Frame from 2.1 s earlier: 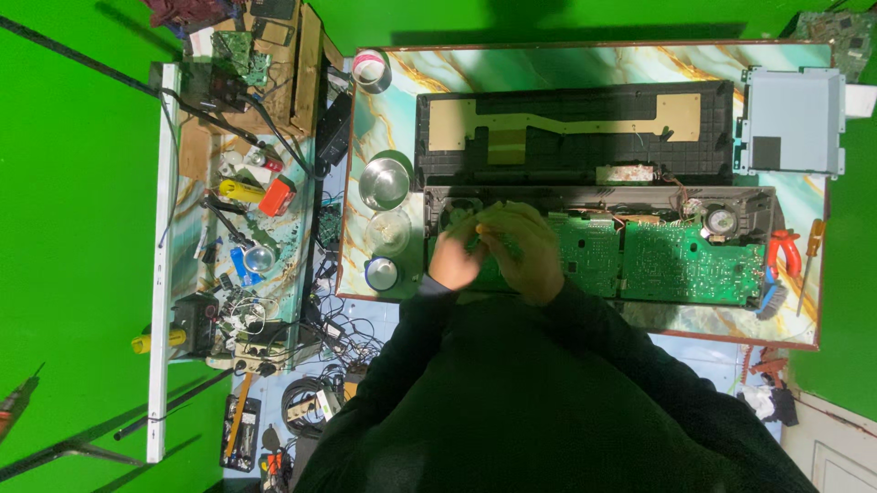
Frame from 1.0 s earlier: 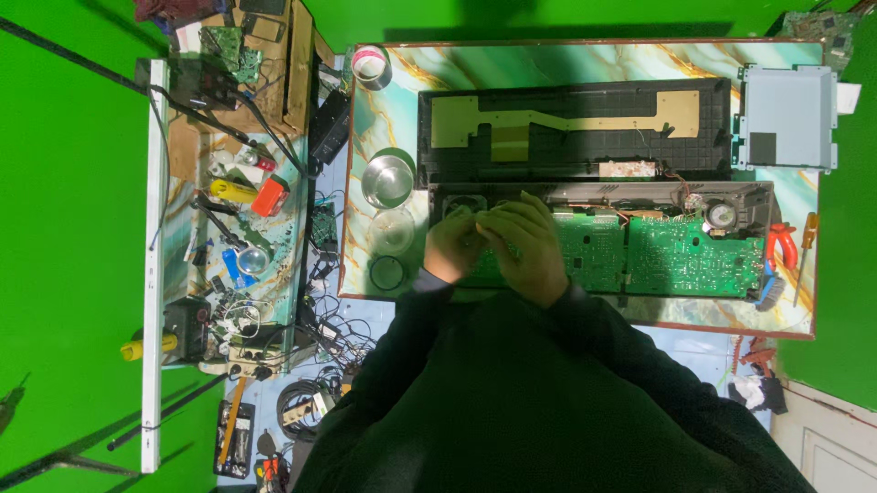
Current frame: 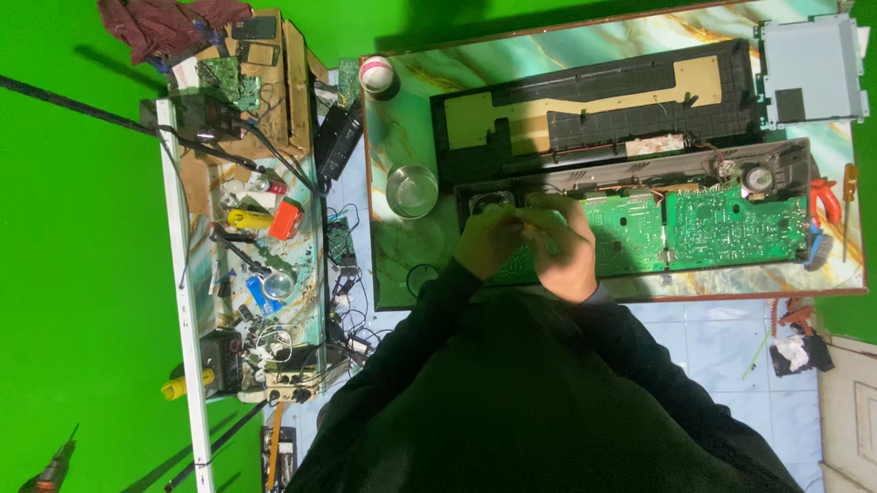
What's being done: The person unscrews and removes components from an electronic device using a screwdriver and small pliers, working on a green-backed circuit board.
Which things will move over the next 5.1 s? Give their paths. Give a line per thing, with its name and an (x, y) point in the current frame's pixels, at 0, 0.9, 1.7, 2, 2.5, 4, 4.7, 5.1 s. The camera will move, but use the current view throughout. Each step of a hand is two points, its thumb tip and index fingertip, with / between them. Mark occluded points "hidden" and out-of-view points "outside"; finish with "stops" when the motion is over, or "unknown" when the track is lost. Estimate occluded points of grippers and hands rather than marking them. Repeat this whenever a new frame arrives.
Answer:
right hand: (533, 234)/(528, 213) (518, 239)/(518, 214) (532, 231)/(523, 207) (527, 229)/(528, 208) (529, 236)/(524, 214) (557, 214)/(540, 193) (529, 236)/(535, 227) (525, 236)/(536, 227)

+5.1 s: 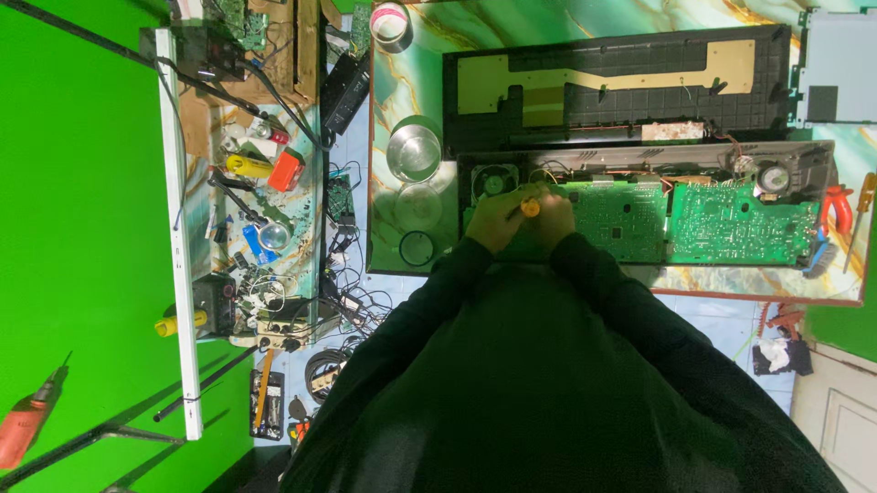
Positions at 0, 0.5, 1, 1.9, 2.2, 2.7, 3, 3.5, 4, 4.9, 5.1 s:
orange and black handled screwdriver: (530, 208) (524, 201) (523, 195) (513, 136) (516, 142) (523, 146) (521, 150) (506, 166) (481, 189) (435, 193) (436, 203)
left hand: (526, 208)/(533, 188) (525, 206)/(531, 191) (523, 201)/(526, 190) (509, 189)/(504, 200) (508, 193)/(507, 199) (507, 200)/(507, 196) (507, 208)/(505, 201) (496, 236)/(491, 235) (490, 258)/(491, 257) (412, 240)/(420, 239) (414, 243)/(421, 240)
right hand: (523, 210)/(536, 201) (528, 206)/(537, 207) (530, 207)/(533, 207) (520, 203)/(524, 194) (523, 201)/(526, 192) (523, 207)/(520, 199) (518, 217)/(513, 213) (505, 243)/(507, 238) (497, 267)/(499, 257) (420, 247)/(420, 241) (420, 243)/(424, 236)

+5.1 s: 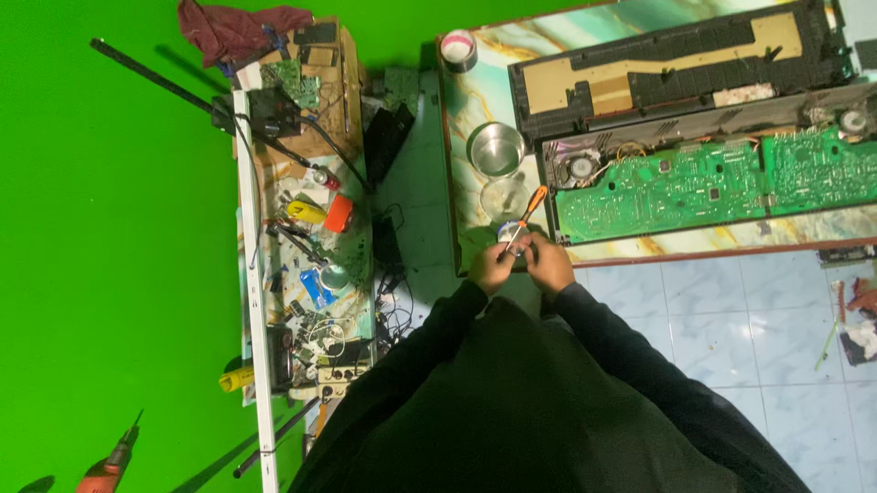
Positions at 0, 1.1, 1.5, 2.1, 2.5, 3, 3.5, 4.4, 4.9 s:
orange and black handled screwdriver: (532, 208) (534, 201) (595, 216) (685, 251) (716, 278) (735, 250) (749, 220) (722, 211) (730, 207)
left hand: (516, 249)/(520, 247) (511, 243)/(517, 244) (551, 243)/(552, 236) (618, 252)/(618, 246) (641, 247)/(645, 231) (641, 220)/(641, 212) (642, 208)/(642, 185) (648, 212)/(648, 188) (645, 213)/(647, 190)
right hand: (525, 246)/(526, 239) (524, 248)/(523, 236) (558, 238)/(557, 238) (653, 258)/(654, 257) (671, 254)/(675, 244) (663, 224)/(670, 223) (665, 193)/(666, 187) stops

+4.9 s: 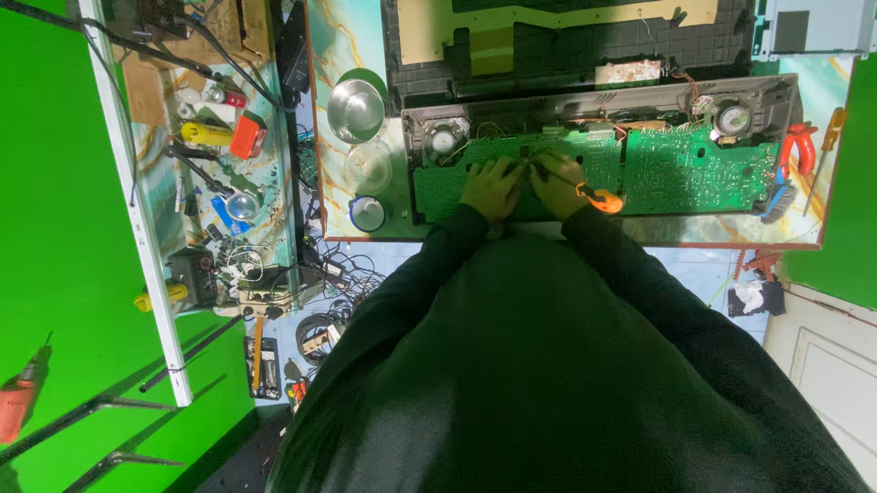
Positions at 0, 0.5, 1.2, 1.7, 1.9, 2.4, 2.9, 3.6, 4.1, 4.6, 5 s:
orange and black handled screwdriver: (598, 197) (611, 189) (556, 173) (542, 169) (536, 163) (535, 162) (531, 158) (537, 168) (543, 169) (556, 151) (539, 152)
left hand: (517, 187)/(524, 161) (518, 190)/(526, 161) (535, 184)/(540, 153) (539, 179)/(545, 156) (536, 177)/(537, 152) (530, 180)/(533, 143) (519, 173)/(518, 164) (532, 174)/(531, 158) (537, 173)/(542, 173) (533, 169)/(541, 145) (527, 169)/(531, 150)
right hand: (532, 169)/(534, 159) (533, 169)/(536, 163) (528, 182)/(527, 165) (527, 186)/(529, 162) (558, 163)/(553, 143) (534, 173)/(540, 146) (539, 169)/(538, 147) (540, 174)/(535, 157) (537, 172)/(536, 154) (555, 157)/(559, 127) (552, 162)/(547, 137)

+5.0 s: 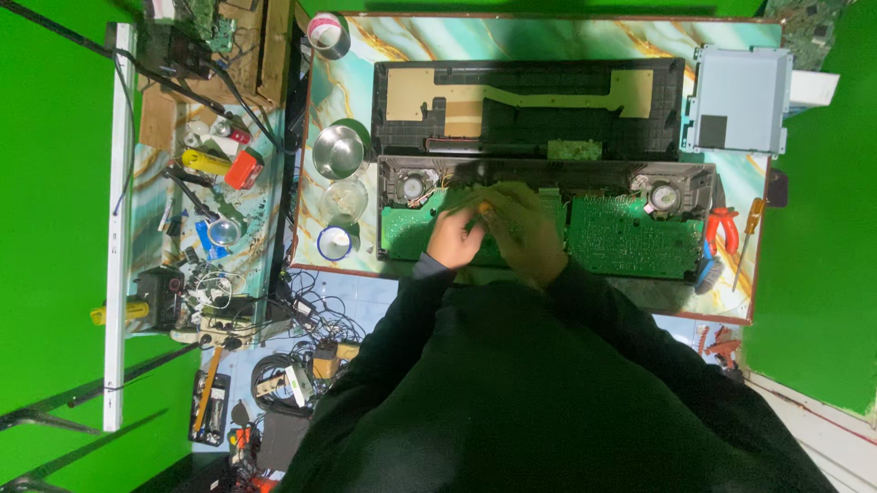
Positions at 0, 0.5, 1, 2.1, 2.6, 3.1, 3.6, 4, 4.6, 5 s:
orange and black handled screwdriver: (485, 208) (484, 215) (492, 216) (489, 218) (502, 215) (503, 210) (505, 209) (498, 211) (504, 201) (496, 207)
left hand: (480, 223)/(484, 208) (481, 227)/(487, 209) (491, 226)/(495, 202) (490, 228)/(494, 205) (498, 228)/(503, 202) (502, 221)/(504, 201) (499, 220)/(498, 201) stops
right hand: (489, 215)/(485, 194) (481, 223)/(480, 207) (487, 221)/(494, 202) (489, 220)/(490, 203) (504, 219)/(503, 200) (507, 215)/(503, 199) (501, 210)/(505, 192) (492, 216)/(498, 197) (503, 202)/(501, 187) (498, 211)/(492, 194)

